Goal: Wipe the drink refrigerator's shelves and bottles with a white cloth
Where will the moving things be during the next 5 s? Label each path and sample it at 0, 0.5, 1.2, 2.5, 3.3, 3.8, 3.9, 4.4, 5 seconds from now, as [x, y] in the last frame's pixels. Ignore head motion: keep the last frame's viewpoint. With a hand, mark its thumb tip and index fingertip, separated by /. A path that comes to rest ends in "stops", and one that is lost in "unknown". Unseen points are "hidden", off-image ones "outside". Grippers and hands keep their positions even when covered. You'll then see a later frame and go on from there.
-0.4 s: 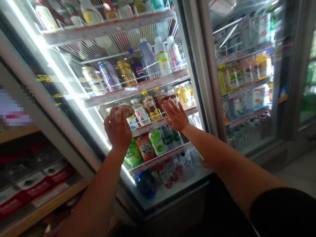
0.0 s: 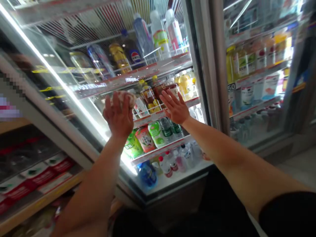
white cloth: [123, 101] [113, 82] [156, 103] [162, 126] [163, 139] [163, 140] [154, 130] [145, 132] [151, 137]
left hand: [133, 111]/[129, 98] [120, 96]/[119, 81] [159, 118]/[157, 103] [162, 139]/[164, 126] [160, 149]/[163, 140] [160, 150]/[165, 143] [154, 144]/[158, 136] [150, 145]/[153, 136] [150, 146]/[154, 137]

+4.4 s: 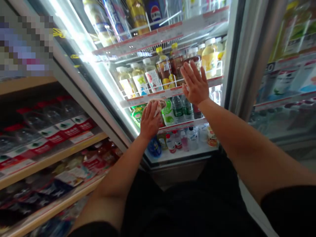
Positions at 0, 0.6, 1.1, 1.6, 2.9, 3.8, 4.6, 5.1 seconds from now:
white cloth: [157, 107] [162, 112] [162, 105] [148, 75] [153, 67] [167, 98] [167, 105] [180, 115]
left hand: [161, 120]/[165, 112] [160, 120]/[165, 112] [161, 114]/[165, 103] [157, 94]/[156, 81] [160, 88]/[161, 72] [165, 106]/[167, 97] [167, 116]/[170, 105] [176, 124]/[182, 117]

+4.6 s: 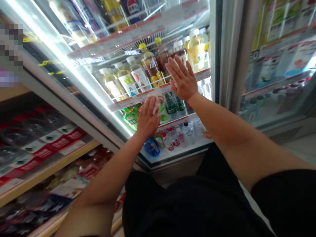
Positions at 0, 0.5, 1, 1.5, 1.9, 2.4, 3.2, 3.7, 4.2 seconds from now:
white cloth: [157, 103] [172, 112] [161, 113] [138, 105] [127, 96] [141, 89] [108, 82] [135, 108] [135, 107]
left hand: [158, 115]/[160, 104] [168, 122]/[174, 114] [161, 124]/[164, 115] [147, 120]/[146, 109] [141, 112]/[137, 99] [150, 106]/[148, 90] [133, 101]/[123, 87] [143, 120]/[141, 108] [137, 118]/[137, 106]
right hand: [172, 82]/[163, 63] [172, 81]/[164, 64] [172, 82]/[163, 64] [172, 82]/[164, 65] [173, 82]/[165, 65] [173, 81]/[164, 65] [173, 81]/[165, 65] [173, 82]/[165, 66] [144, 95]/[126, 83]

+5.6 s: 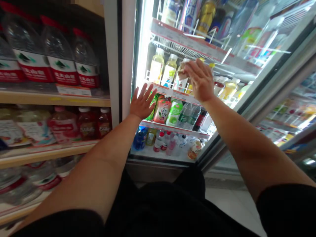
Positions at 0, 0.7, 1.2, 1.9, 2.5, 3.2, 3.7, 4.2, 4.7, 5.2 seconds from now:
white cloth: [184, 70] [187, 77] [193, 71] [201, 74] [186, 86] [195, 73] [184, 83] [202, 76] [214, 81] [216, 91]
right hand: [188, 83]/[180, 74] [189, 88]/[180, 80] [196, 85]/[190, 70] [206, 83]/[200, 71] [194, 89]/[186, 78] [198, 83]/[191, 70] [194, 84]/[185, 72] [208, 84]/[202, 71] [219, 89]/[216, 75] [222, 98]/[217, 88]

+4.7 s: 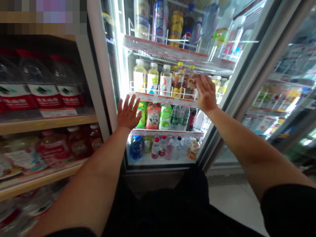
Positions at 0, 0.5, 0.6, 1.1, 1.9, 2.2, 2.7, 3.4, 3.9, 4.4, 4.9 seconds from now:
white cloth: [193, 82] [198, 91] [197, 94] [206, 85] [189, 82] [175, 92] [167, 79] [165, 86] [163, 75] [165, 81] [168, 105]
right hand: [200, 89]/[194, 77] [205, 97]/[198, 88] [205, 98]/[197, 90] [209, 94]/[205, 82] [192, 93]/[187, 80] [183, 96]/[172, 86] [174, 89]/[164, 76] [174, 92]/[162, 82] [171, 87]/[159, 76] [173, 91]/[162, 82] [178, 105]/[166, 100]

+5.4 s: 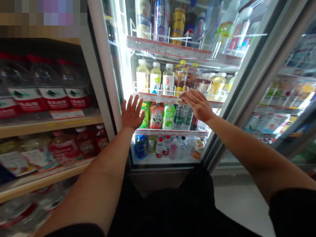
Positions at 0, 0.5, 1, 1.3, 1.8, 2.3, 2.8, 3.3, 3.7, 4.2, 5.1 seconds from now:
white cloth: [183, 99] [189, 93] [178, 100] [167, 102] [157, 105] [151, 116] [169, 127] [184, 127] [199, 126] [210, 111] [197, 75]
right hand: [192, 101]/[181, 94] [195, 102]/[185, 94] [184, 108]/[175, 100] [175, 107]/[165, 100] [165, 110]/[155, 104] [155, 123]/[147, 119] [176, 127]/[166, 126] [191, 128]/[182, 126] [204, 128]/[196, 122] [214, 118]/[212, 108] [200, 87]/[196, 73]

